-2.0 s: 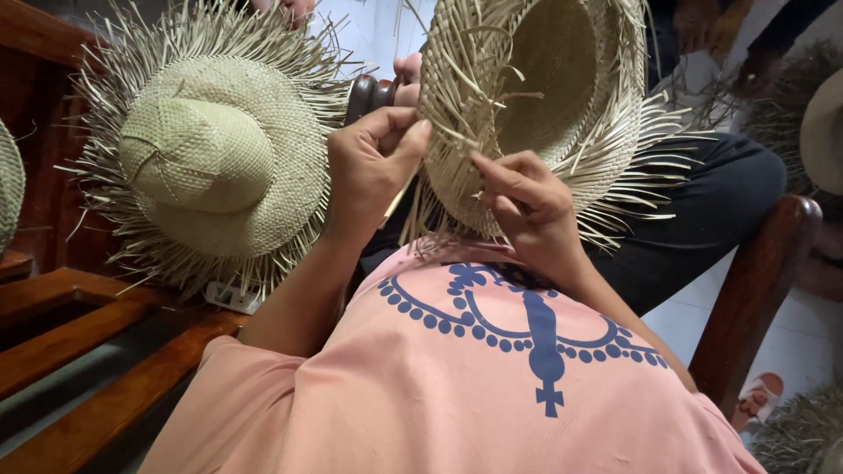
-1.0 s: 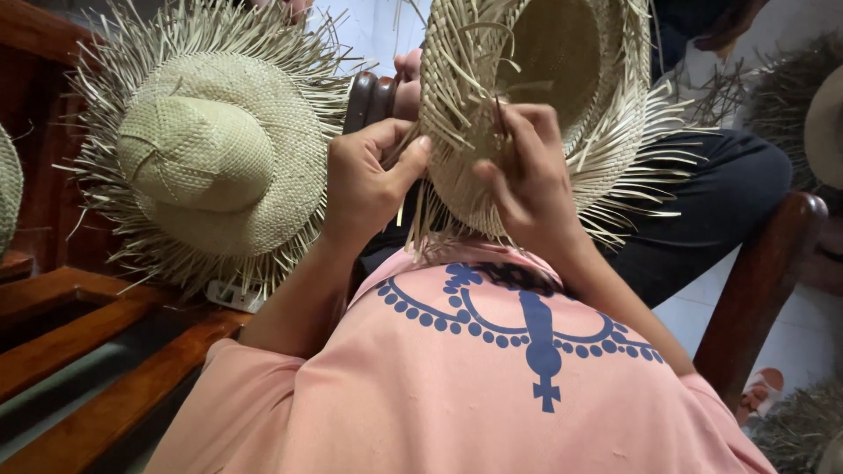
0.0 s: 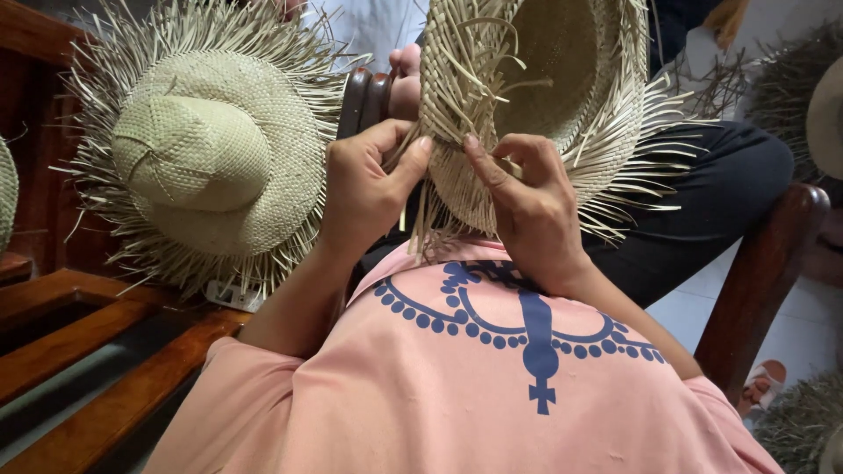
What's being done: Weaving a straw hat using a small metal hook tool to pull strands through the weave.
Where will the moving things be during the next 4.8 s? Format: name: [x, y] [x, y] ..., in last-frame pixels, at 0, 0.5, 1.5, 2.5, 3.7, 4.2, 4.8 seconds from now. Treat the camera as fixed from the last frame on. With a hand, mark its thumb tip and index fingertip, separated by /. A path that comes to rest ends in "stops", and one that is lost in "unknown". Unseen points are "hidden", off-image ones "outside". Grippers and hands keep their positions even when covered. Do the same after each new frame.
left hand: [424, 141]/[439, 144] [429, 141]/[444, 143] [432, 137]/[445, 137] [433, 141]/[447, 144] [419, 123]/[441, 135] stops
right hand: [496, 169]/[467, 142] [501, 172]/[471, 143] [494, 166]/[476, 143] [489, 160]/[468, 142] [481, 160]/[466, 133] [499, 167]/[467, 146] [487, 158]/[464, 144]

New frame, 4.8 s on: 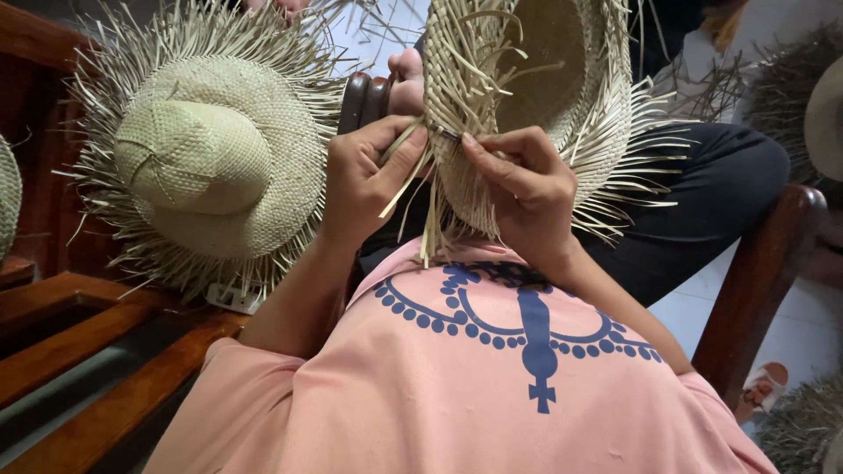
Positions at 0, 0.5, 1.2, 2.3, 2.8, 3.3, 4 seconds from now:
small metal hook tool with wooden handle: [462, 141] [459, 133] [446, 131] [447, 141] stops
left hand: [420, 125]/[435, 129] [422, 130]/[438, 138] [421, 134]/[432, 138] [404, 119]/[431, 132] [398, 124]/[395, 117] [405, 122]/[401, 110] [403, 120]/[402, 107]
right hand: [486, 159]/[463, 145] [483, 144]/[461, 136] [450, 153]/[462, 123] [454, 165]/[467, 130] [455, 163]/[470, 134] stops

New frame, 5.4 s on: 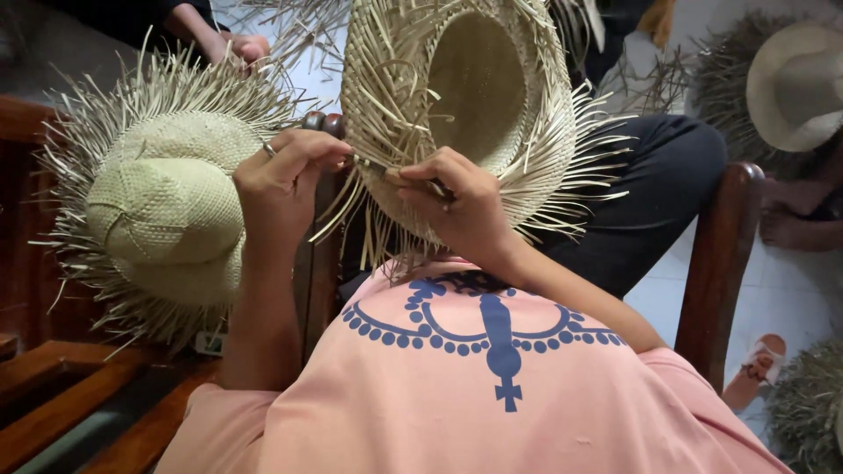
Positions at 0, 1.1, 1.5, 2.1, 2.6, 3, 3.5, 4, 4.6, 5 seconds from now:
straw hat with partly braided brim: [460, 105] [447, 109] [440, 115] [437, 115] [447, 112] [450, 111] [448, 112] [445, 112] [456, 117] [455, 119]
small metal hook tool with wooden handle: [385, 171] [383, 171] [377, 175] [390, 181] [415, 191] [421, 190] [438, 166] [456, 182] [474, 198] [477, 197]
left hand: [333, 137]/[350, 149] [367, 166]/[369, 162] [351, 167]/[362, 165] [358, 162]/[364, 157] [360, 154]/[361, 141] [354, 150]/[356, 138] [350, 156]/[358, 151] [358, 160]/[362, 153] [335, 112]/[346, 112] [353, 127]/[357, 127]
right hand: [396, 186]/[402, 172] [398, 188]/[391, 164] [393, 190]/[389, 171] [405, 197]/[403, 180] [438, 216]/[407, 204] [449, 214]/[418, 184] [458, 195]/[440, 163] [440, 196]/[439, 203] [461, 199]/[479, 209] [457, 201]/[470, 205]

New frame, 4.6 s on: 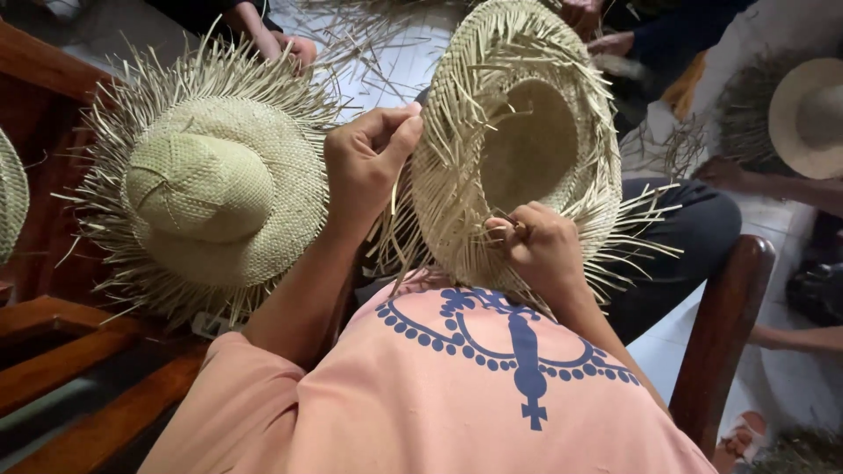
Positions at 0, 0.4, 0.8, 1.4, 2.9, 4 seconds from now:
small metal hook tool with wooden handle: [511, 222] [513, 222] [512, 180] [488, 173] [458, 186] [460, 186]
left hand: [418, 120]/[428, 121] [428, 136]/[430, 137] [423, 159]/[433, 154] [416, 171]/[429, 168] [422, 168]/[436, 161] [425, 169]/[439, 159]
right hand: [498, 222]/[514, 234] [493, 223]/[504, 229] [465, 184]/[473, 188] [449, 184]/[459, 181] [471, 213]/[464, 186] [478, 214]/[466, 188]

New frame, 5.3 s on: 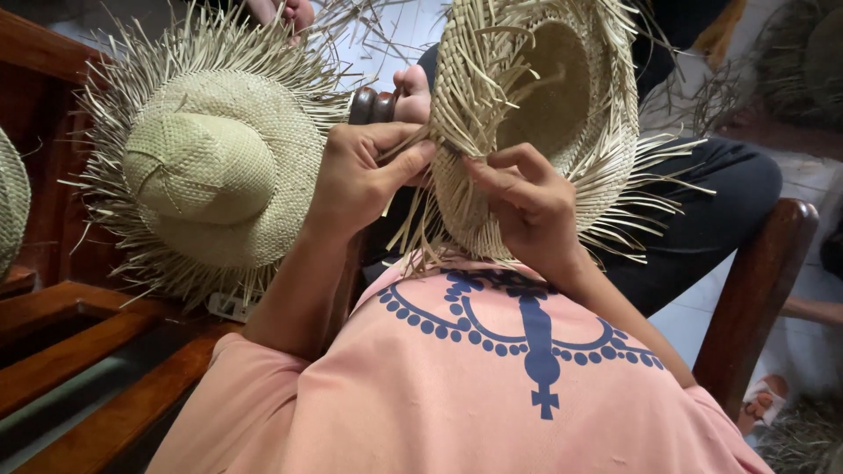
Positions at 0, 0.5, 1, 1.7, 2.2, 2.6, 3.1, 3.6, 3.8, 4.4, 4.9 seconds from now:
small metal hook tool with wooden handle: [464, 157] [465, 154] [459, 157] [449, 159] [448, 165] [450, 163] [451, 154] [449, 160] [451, 157] [447, 163] [446, 164]
left hand: [429, 144]/[442, 133] [432, 143]/[445, 135] [425, 136]/[438, 139] [413, 124]/[427, 136] [422, 136]/[429, 147] [413, 151]/[416, 141] [403, 126]/[409, 132] [409, 154]/[422, 156] [406, 140]/[398, 158] [407, 133]/[407, 123] [403, 126]/[402, 112]
right hand: [490, 178]/[467, 163] [479, 174]/[468, 150] [473, 176]/[470, 167] [466, 174]/[453, 171] [456, 173]/[447, 176] [465, 185]/[458, 165] [463, 187]/[469, 159] [459, 189]/[465, 161] [455, 188]/[464, 159] [455, 193]/[461, 165] [455, 192]/[458, 168]

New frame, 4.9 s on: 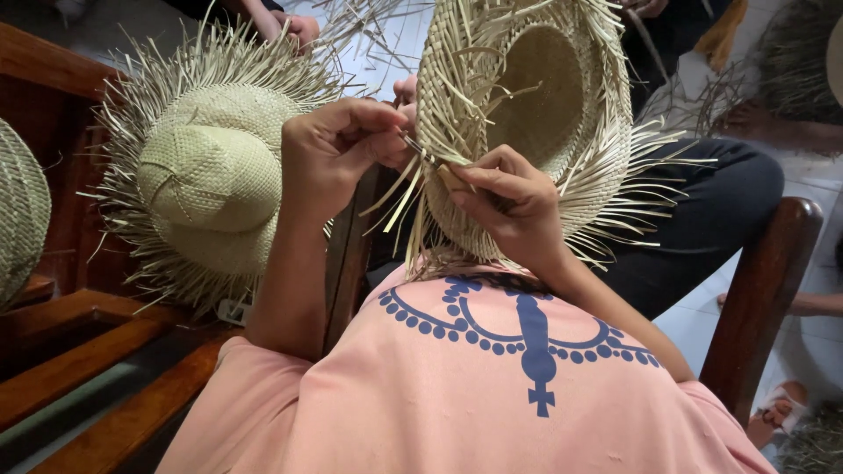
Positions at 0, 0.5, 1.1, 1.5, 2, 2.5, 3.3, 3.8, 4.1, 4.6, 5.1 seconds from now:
straw hat with partly braided brim: [524, 117] [525, 118] [525, 116] [531, 116] [544, 114] [546, 113] [546, 113] [529, 115] [540, 111] [540, 102] [538, 99]
small metal hook tool with wooden handle: [441, 167] [441, 164] [440, 156] [460, 168] [481, 192] [486, 195] [491, 195] [524, 197] [534, 189] [524, 182] [522, 181]
left hand: [399, 131]/[397, 118] [394, 120]/[411, 128] [441, 141]/[444, 137] [433, 139]/[447, 141] [442, 138]/[449, 124] [441, 137]/[445, 125] [448, 145]/[450, 136] [421, 119]/[425, 114] [416, 76]/[432, 80] [414, 81]/[416, 80] [412, 90]/[419, 82]
right hand: [451, 194]/[453, 170] [452, 190]/[455, 167] [455, 183]/[464, 161] [490, 205]/[469, 175] [510, 225]/[488, 186] [513, 227]/[491, 190] [489, 222]/[487, 186] [515, 204]/[523, 204] [511, 192]/[524, 201] [502, 191]/[508, 193] [497, 190]/[506, 194]

